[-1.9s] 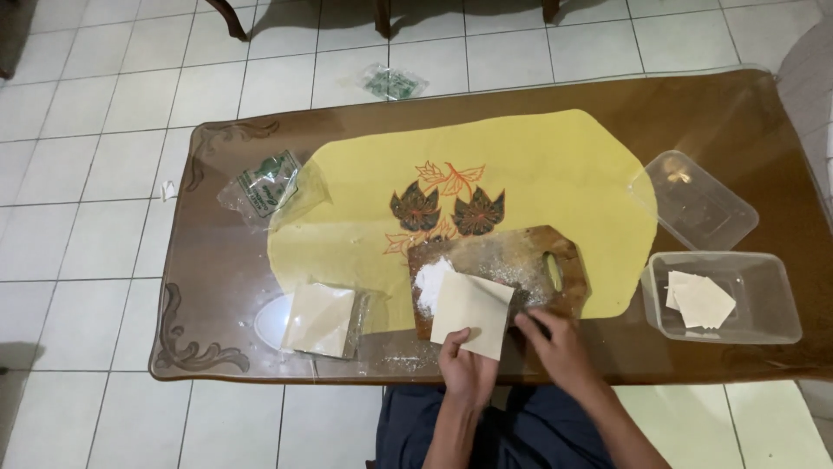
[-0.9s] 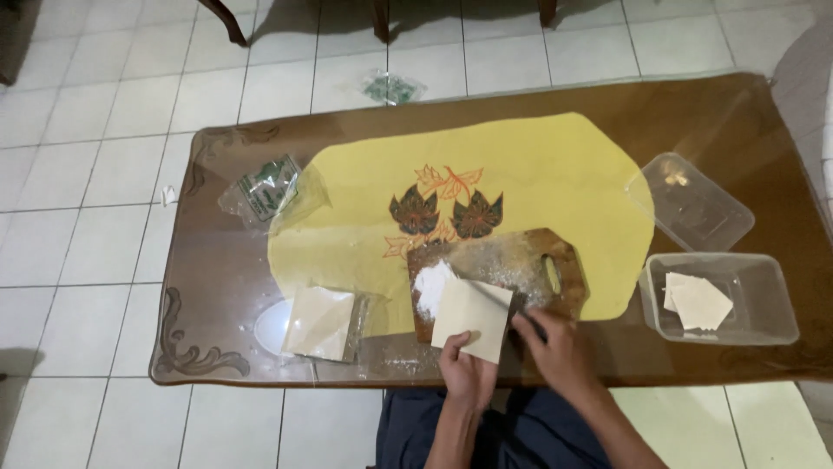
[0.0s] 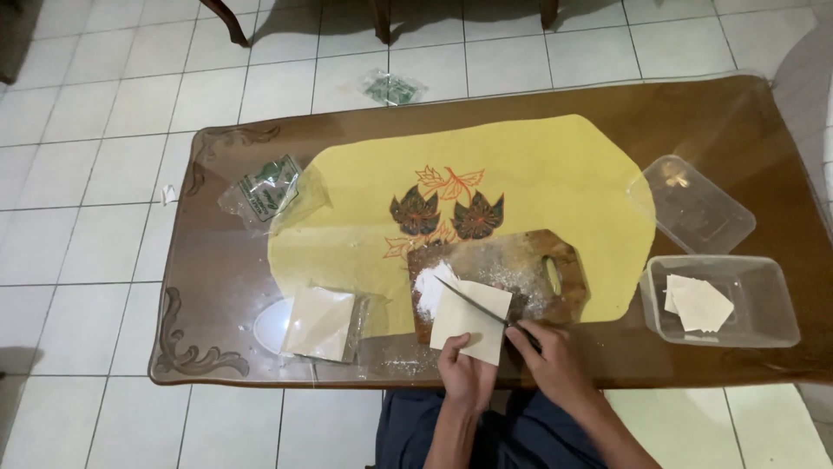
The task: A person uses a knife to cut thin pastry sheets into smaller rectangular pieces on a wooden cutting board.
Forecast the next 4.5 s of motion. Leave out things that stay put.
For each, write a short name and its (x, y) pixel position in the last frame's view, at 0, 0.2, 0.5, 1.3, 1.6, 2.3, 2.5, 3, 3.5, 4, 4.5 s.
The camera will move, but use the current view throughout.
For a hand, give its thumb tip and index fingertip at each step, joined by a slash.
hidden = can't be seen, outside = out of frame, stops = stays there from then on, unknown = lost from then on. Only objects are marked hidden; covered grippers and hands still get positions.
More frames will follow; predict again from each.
black-handled kitchen knife: (492, 314) (529, 292) (521, 304) (505, 298) (531, 268) (515, 272) (511, 307) (493, 305) (500, 316) (493, 324) (477, 324)
thin cream pastry sheet: (471, 319) (472, 320) (466, 318) (473, 314) (478, 315) (496, 332) (472, 320) stops
left hand: (469, 333)/(472, 304) (471, 336)/(478, 306) (466, 336)/(464, 302) (486, 337)/(492, 312) (484, 341)/(489, 304) (498, 331)/(507, 321) (466, 321)/(471, 296) (468, 332)/(466, 303) (468, 333)/(465, 305) (471, 335)/(468, 289) (473, 332)/(467, 293)
right hand: (509, 332)/(510, 327) (529, 313)/(531, 304) (528, 330)/(522, 334) (503, 331)/(520, 314) (511, 317)/(520, 314) (517, 310)/(517, 302) (522, 326)/(520, 324) (517, 325)/(517, 316) (516, 329)/(516, 318) (507, 336)/(505, 339) (500, 341)/(500, 339)

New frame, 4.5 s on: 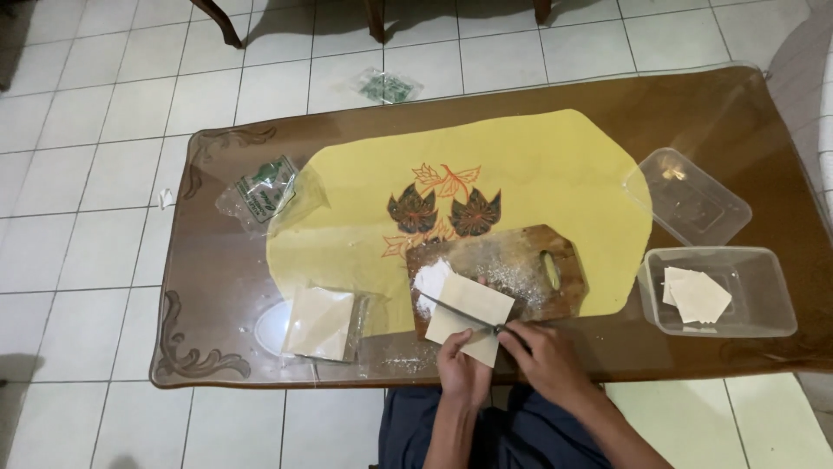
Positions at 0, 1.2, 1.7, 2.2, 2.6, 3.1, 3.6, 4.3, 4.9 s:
black-handled kitchen knife: (476, 320) (509, 300) (505, 315) (537, 261) (530, 267) (477, 330) (487, 330) (506, 307) (517, 291)
thin cream pastry sheet: (470, 318) (474, 317) (478, 315) (496, 313) (501, 328) (472, 317) stops
left hand: (472, 328)/(466, 289) (476, 328)/(475, 291) (478, 325)/(473, 283) (492, 343)/(497, 305) (500, 330)/(508, 312) (481, 335)/(470, 296) (476, 332)/(462, 287) (475, 330)/(472, 298) (476, 331)/(472, 299)
right hand: (499, 337)/(500, 334) (517, 312)/(519, 307) (521, 329)/(520, 322) (521, 307)/(532, 315) (528, 303)/(531, 299) (504, 346)/(510, 352) (505, 342)/(513, 344) (520, 318)/(524, 307) (524, 307)/(528, 331)

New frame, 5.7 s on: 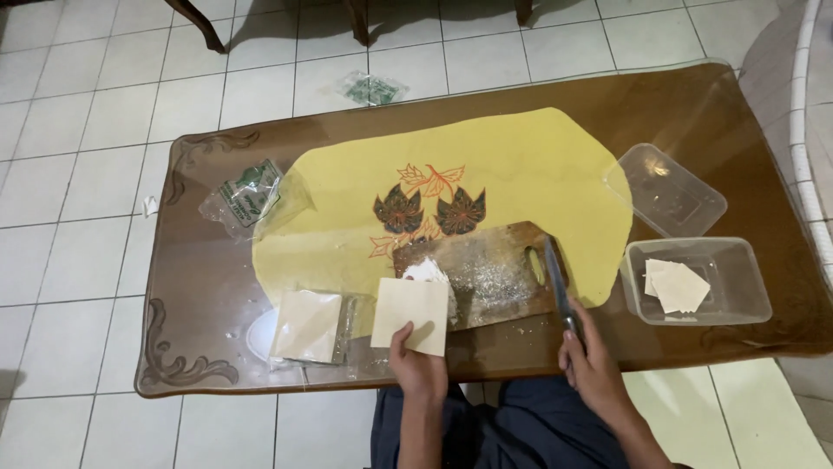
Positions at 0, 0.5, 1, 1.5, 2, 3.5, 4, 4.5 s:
black-handled kitchen knife: (561, 293) (518, 309) (525, 290) (512, 294) (521, 298) (491, 317) (571, 305) (518, 304)
thin cream pastry sheet: (410, 315) (393, 317) (388, 320) (389, 316) (388, 318) (396, 315) (498, 282) (497, 285)
left hand: (412, 324)/(405, 303) (391, 327)/(385, 305) (385, 330)/(378, 304) (386, 327)/(377, 301) (384, 328)/(378, 304) (399, 324)/(387, 312) (488, 288)/(485, 249) (475, 289)/(476, 255)
right hand: (569, 333)/(570, 297) (525, 349)/(526, 314) (532, 333)/(534, 296) (520, 337)/(520, 301) (528, 343)/(531, 305) (497, 371)/(499, 331) (574, 350)/(582, 309) (528, 349)/(524, 309)

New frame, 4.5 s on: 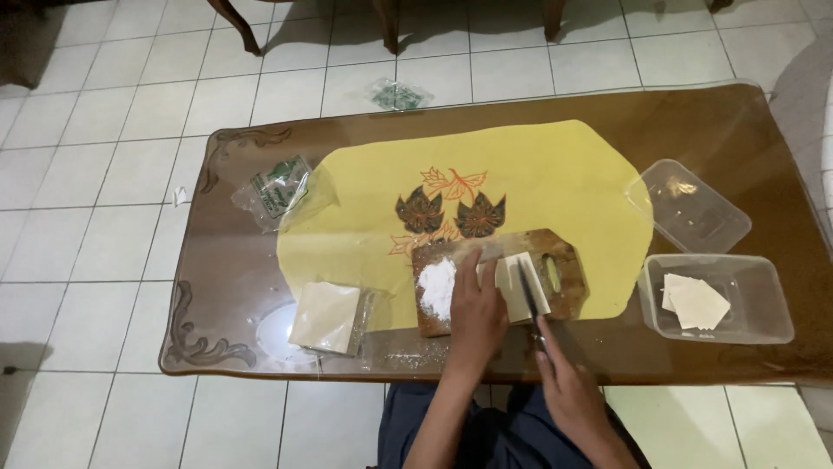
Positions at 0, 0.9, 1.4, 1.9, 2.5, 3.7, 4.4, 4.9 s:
black-handled kitchen knife: (532, 310) (510, 294) (510, 295) (509, 291) (506, 283) (514, 301) (512, 296) (515, 310)
left hand: (491, 292)/(494, 258) (500, 319)/(507, 291) (505, 310)/(506, 280) (512, 305)/(507, 281) (507, 307)/(509, 282) (509, 317)/(503, 274) stops
right hand: (540, 354)/(539, 316) (521, 353)/(516, 306) (528, 356)/(519, 314) (527, 354)/(517, 308) (521, 342)/(512, 294) (524, 361)/(521, 315) (521, 354)/(517, 307) (526, 368)/(522, 322)

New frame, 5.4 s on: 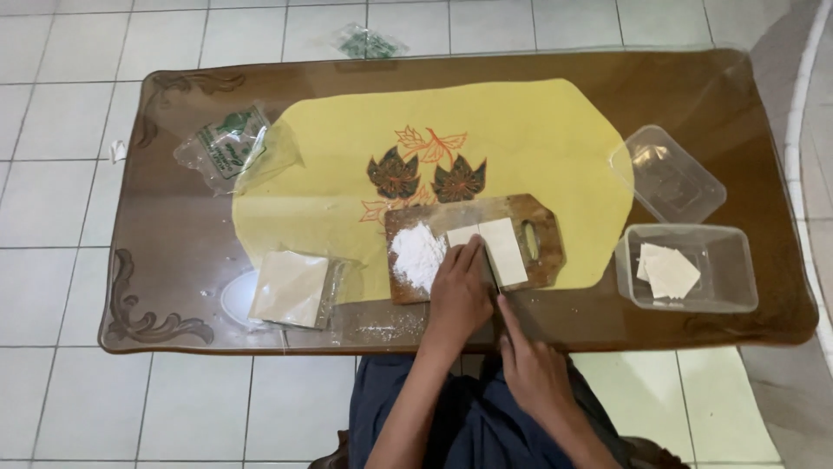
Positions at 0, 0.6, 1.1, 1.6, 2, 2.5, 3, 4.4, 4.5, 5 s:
black-handled kitchen knife: (496, 280) (499, 301) (493, 276) (552, 306) (523, 298) (526, 307) (556, 323) (558, 305) (553, 302) (541, 281)
thin cream pastry sheet: (489, 254) (490, 255) (491, 252) (489, 253) (488, 253) (507, 250) (512, 253) (500, 268) (501, 271) (495, 252)
left hand: (481, 287)/(479, 242) (477, 293)/(482, 245) (483, 283)/(481, 241) (477, 246)/(467, 215) (454, 237)/(475, 212) (495, 229)/(507, 220) (491, 226)/(500, 223) (472, 271)/(475, 240) (472, 279)/(478, 252) (479, 263)/(474, 233)
right hand: (504, 340)/(502, 295) (505, 361)/(504, 314) (499, 340)/(500, 293) (547, 355)/(562, 309) (522, 344)/(528, 301) (524, 350)/(530, 306) (554, 370)/(564, 328) (555, 346)/(564, 306) (550, 345)/(557, 304) (537, 322)/(546, 281)

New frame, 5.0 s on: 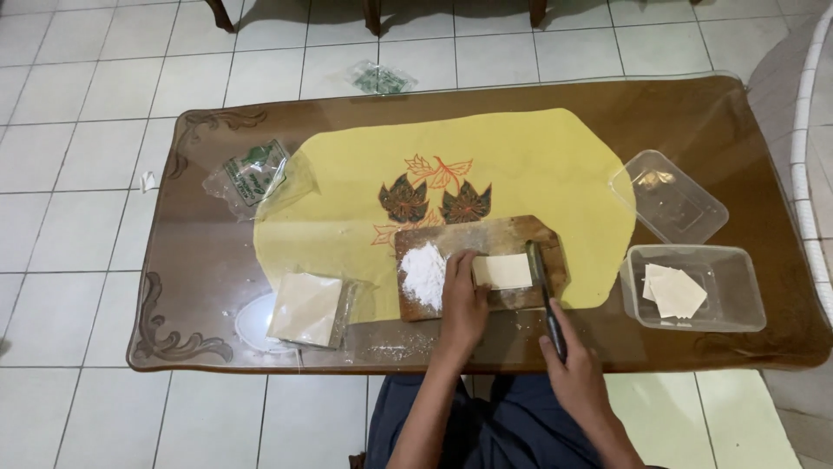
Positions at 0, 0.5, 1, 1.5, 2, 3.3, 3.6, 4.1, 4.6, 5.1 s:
black-handled kitchen knife: (545, 300) (540, 303) (541, 303) (540, 302) (536, 301) (503, 291) (502, 293) (503, 294) (500, 285) (496, 277)
left hand: (484, 282)/(479, 253) (479, 293)/(476, 258) (467, 300)/(466, 261) (467, 297)/(466, 262) (481, 313)/(496, 280) stops
right hand: (542, 339)/(550, 299) (536, 343)/(543, 303) (538, 344)/(542, 302) (538, 343)/(542, 303) (533, 342)/(542, 299) (508, 345)/(508, 301) (506, 347)/(508, 301) (507, 348)/(508, 303) (505, 338)/(505, 290) (503, 330)/(502, 283)

